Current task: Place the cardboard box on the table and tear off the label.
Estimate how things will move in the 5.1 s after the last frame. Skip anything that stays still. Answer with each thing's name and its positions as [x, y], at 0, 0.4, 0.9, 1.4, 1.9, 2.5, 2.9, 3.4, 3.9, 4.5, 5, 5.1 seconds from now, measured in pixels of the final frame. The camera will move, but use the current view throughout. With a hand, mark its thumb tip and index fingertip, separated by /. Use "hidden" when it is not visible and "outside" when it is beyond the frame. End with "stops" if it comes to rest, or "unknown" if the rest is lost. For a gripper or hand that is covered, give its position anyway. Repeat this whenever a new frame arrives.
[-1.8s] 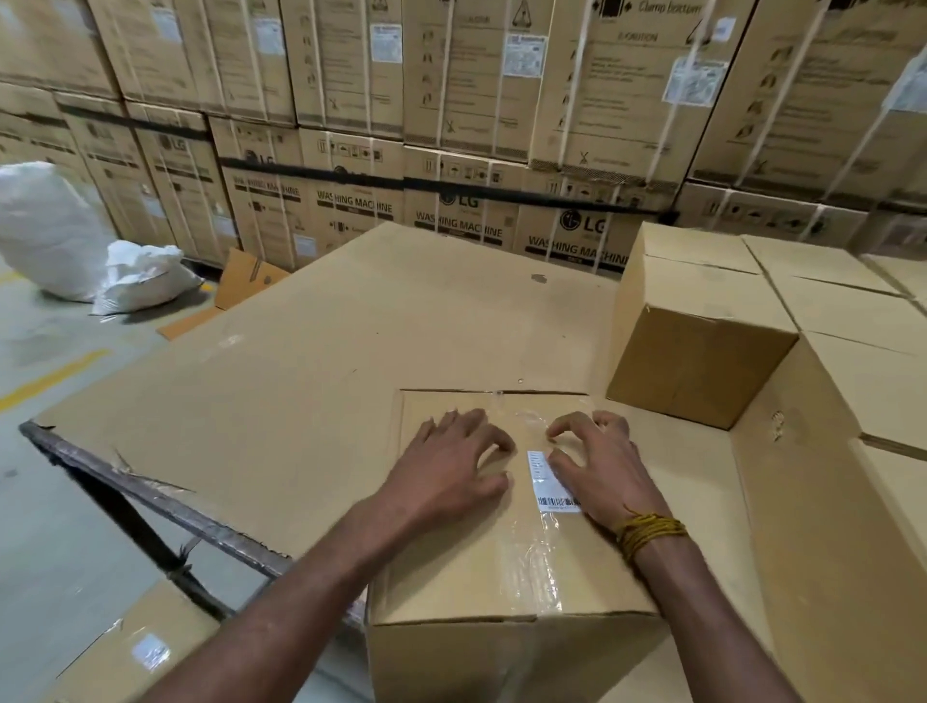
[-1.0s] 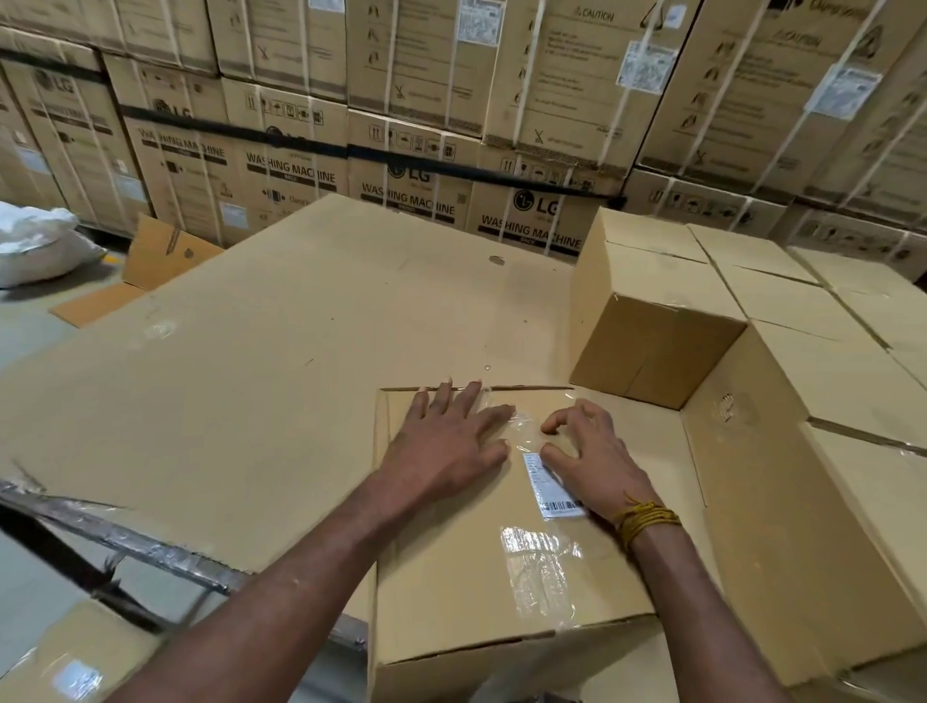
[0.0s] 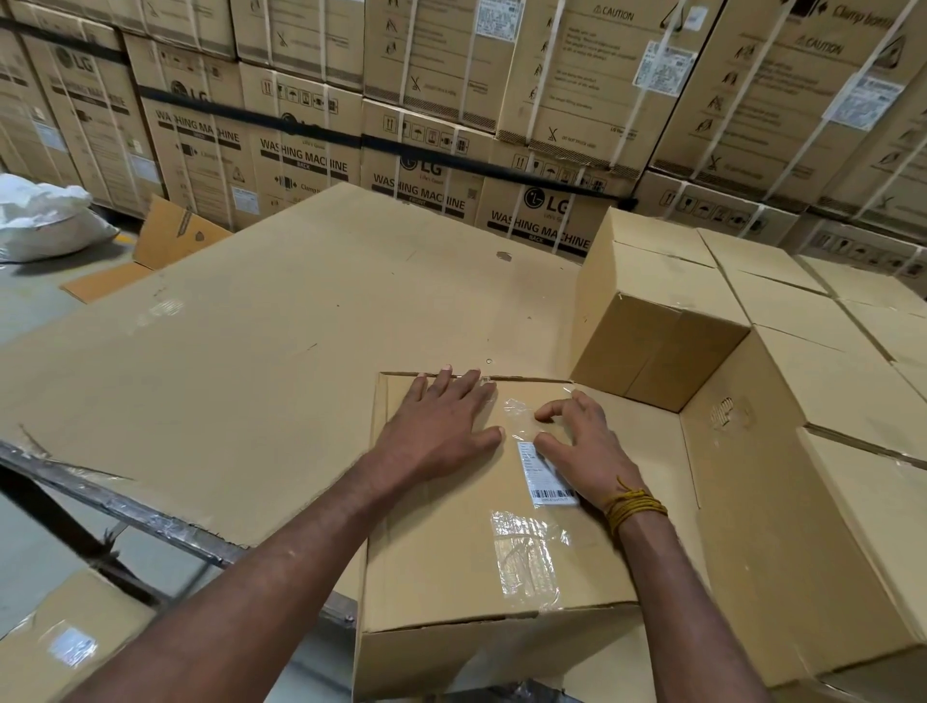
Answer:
right hand: [536, 437]/[534, 412] [535, 439]/[532, 404] [538, 440]/[533, 414] [535, 439]/[532, 416] [523, 431]/[522, 397] [524, 416]/[515, 402] [525, 418]/[512, 396] [537, 410]/[528, 397] [540, 408]/[533, 407] [544, 401]/[536, 403] [539, 418]/[539, 425] [539, 418]/[540, 428]

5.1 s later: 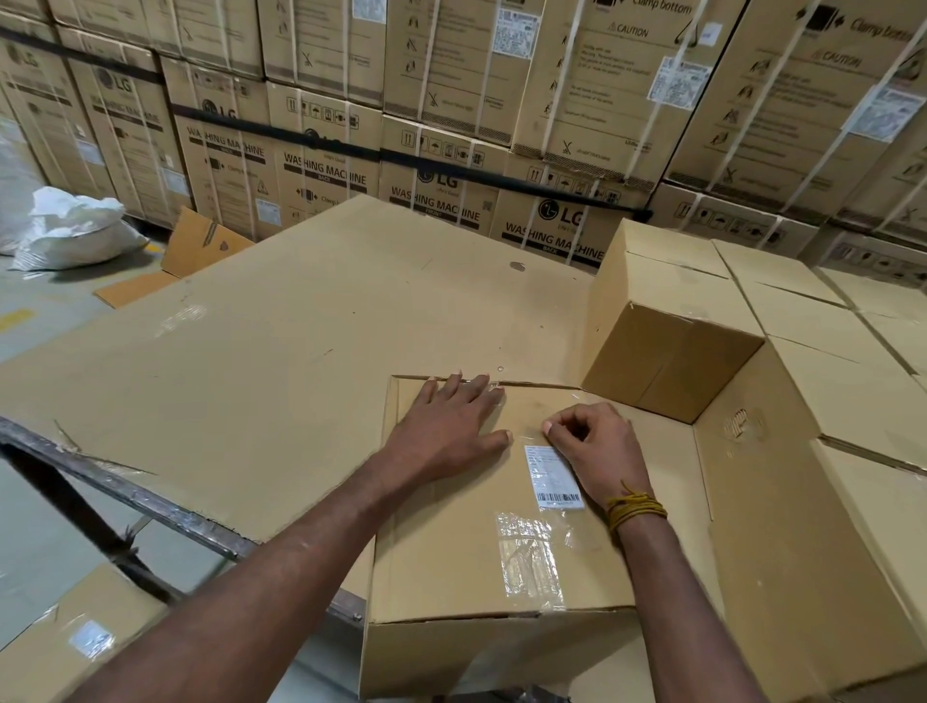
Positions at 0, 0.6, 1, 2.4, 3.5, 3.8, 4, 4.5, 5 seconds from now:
barcode label with clear tape: [555, 477] [554, 472] [564, 466] [489, 384] [480, 400] [479, 394] stops
left hand: [507, 430]/[501, 382] [509, 430]/[500, 383] [509, 432]/[504, 388] [470, 381]/[481, 385] [464, 390]/[493, 387] [462, 387]/[492, 385] [470, 391]/[493, 383] [472, 394]/[494, 380] [462, 391]/[489, 377]
right hand: [546, 422]/[547, 432] [541, 432]/[547, 393] [552, 424]/[576, 385] [526, 457]/[532, 425] [504, 492]/[518, 433] [484, 473]/[514, 416] [503, 481]/[521, 423] [503, 490]/[517, 433] [498, 501]/[514, 440]

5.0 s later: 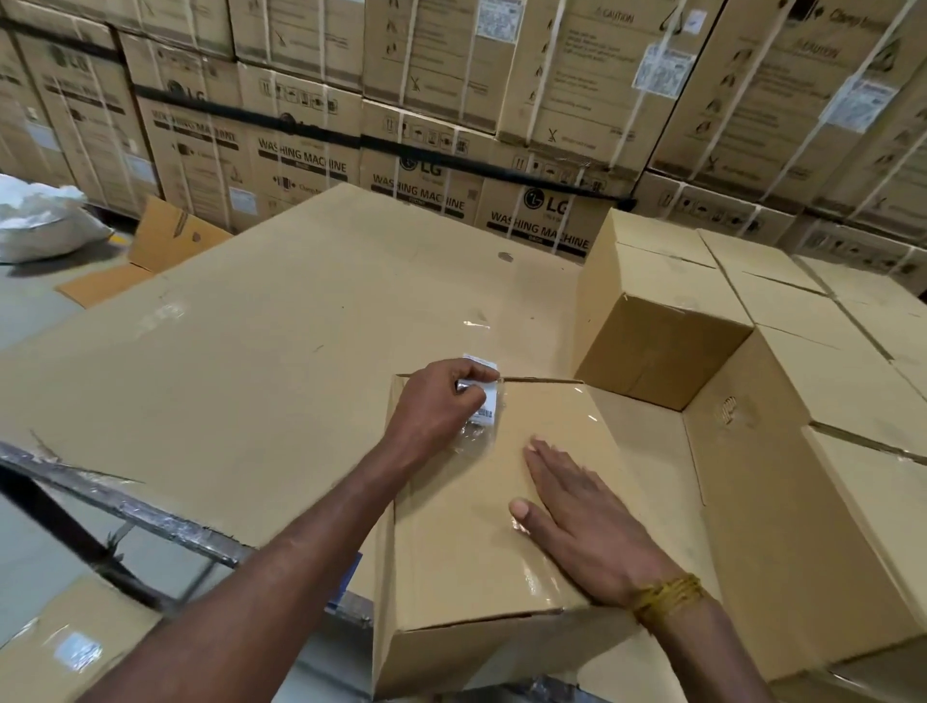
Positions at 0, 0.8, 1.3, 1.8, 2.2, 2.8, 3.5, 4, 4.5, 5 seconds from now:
left hand: [470, 390]/[496, 375] [472, 396]/[499, 381] [475, 396]/[501, 383] [477, 397]/[502, 386] [479, 398]/[505, 388] [477, 398]/[503, 387] [474, 400]/[501, 390] [477, 400]/[502, 390] [477, 400]/[504, 390] [481, 402]/[508, 400]
right hand: [515, 502]/[525, 438] [487, 476]/[512, 415] [487, 470]/[511, 412] [485, 478]/[510, 415] [503, 454]/[525, 405] [485, 470]/[511, 410] [531, 562]/[520, 474] [526, 528]/[512, 458] [519, 488]/[517, 426] [518, 486]/[516, 432]

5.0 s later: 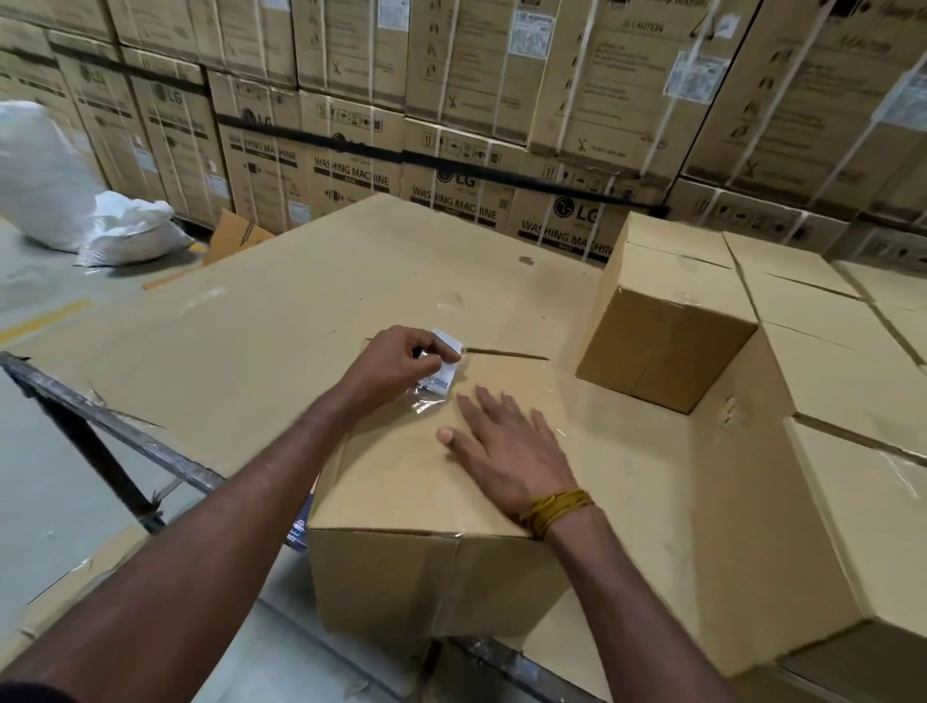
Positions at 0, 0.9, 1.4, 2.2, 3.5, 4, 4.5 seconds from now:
taped cardboard box: [442, 488] [446, 485] [566, 454] [666, 387] [651, 400] stops
barcode label with clear tape: [442, 364] hidden hidden hidden outside outside outside
left hand: [430, 360]/[456, 359] [372, 404]/[404, 376] [515, 363]/[545, 343] [633, 300]/[657, 288] outside outside outside
right hand: [446, 429]/[461, 389] [440, 524]/[486, 446] [562, 454]/[602, 423] [678, 372]/[708, 356] outside outside outside

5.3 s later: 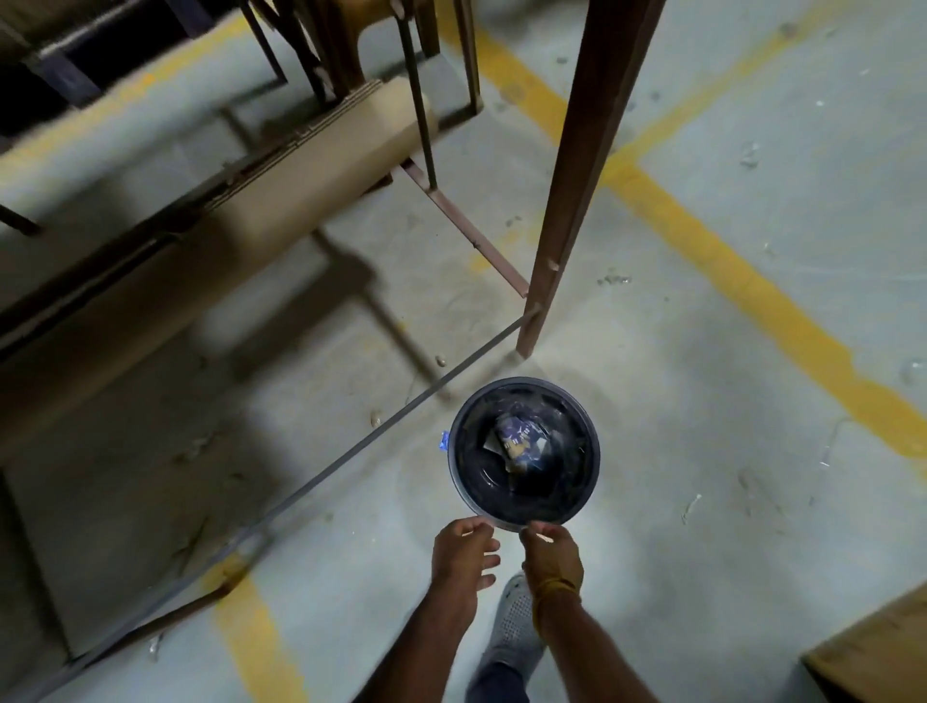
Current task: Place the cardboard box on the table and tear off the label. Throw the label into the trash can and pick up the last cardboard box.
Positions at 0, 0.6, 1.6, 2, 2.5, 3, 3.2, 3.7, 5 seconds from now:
left hand: [488, 529]/[491, 526] outside unknown
right hand: [522, 529]/[524, 532] outside unknown

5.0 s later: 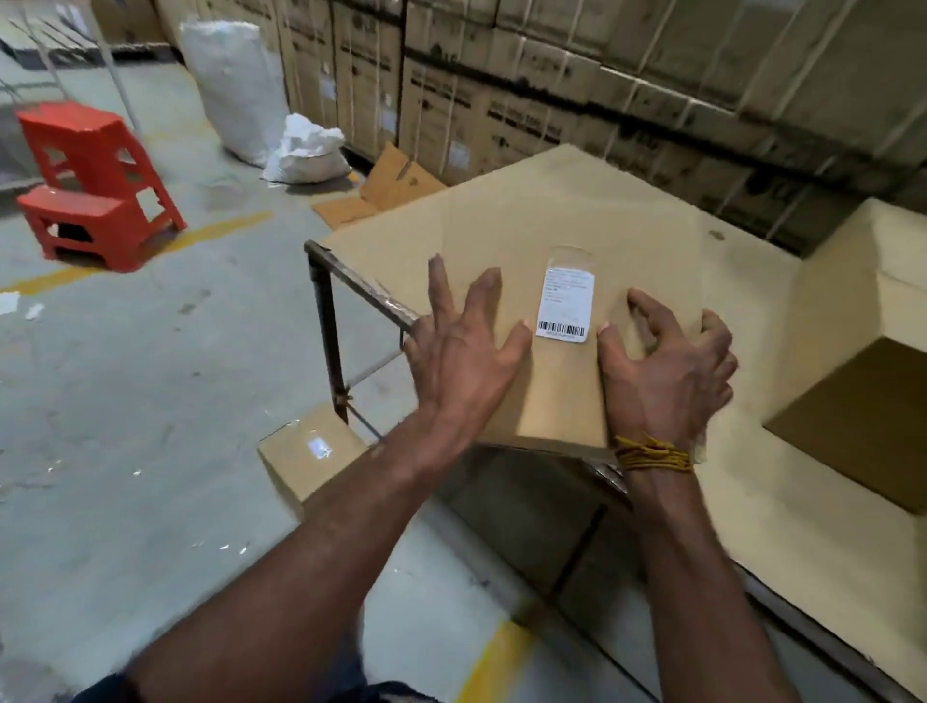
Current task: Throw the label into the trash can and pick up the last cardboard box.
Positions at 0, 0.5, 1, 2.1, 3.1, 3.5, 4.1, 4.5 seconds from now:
cardboard box with white label: [568, 322] [656, 363] [660, 327] [675, 323] stops
left hand: [527, 319]/[493, 265] [665, 323]/[652, 292] [681, 287]/[677, 263] [676, 242]/[676, 244] stops
right hand: [607, 321]/[636, 293] [727, 331]/[736, 322] [722, 284]/[725, 275] [707, 266]/[700, 257] stops

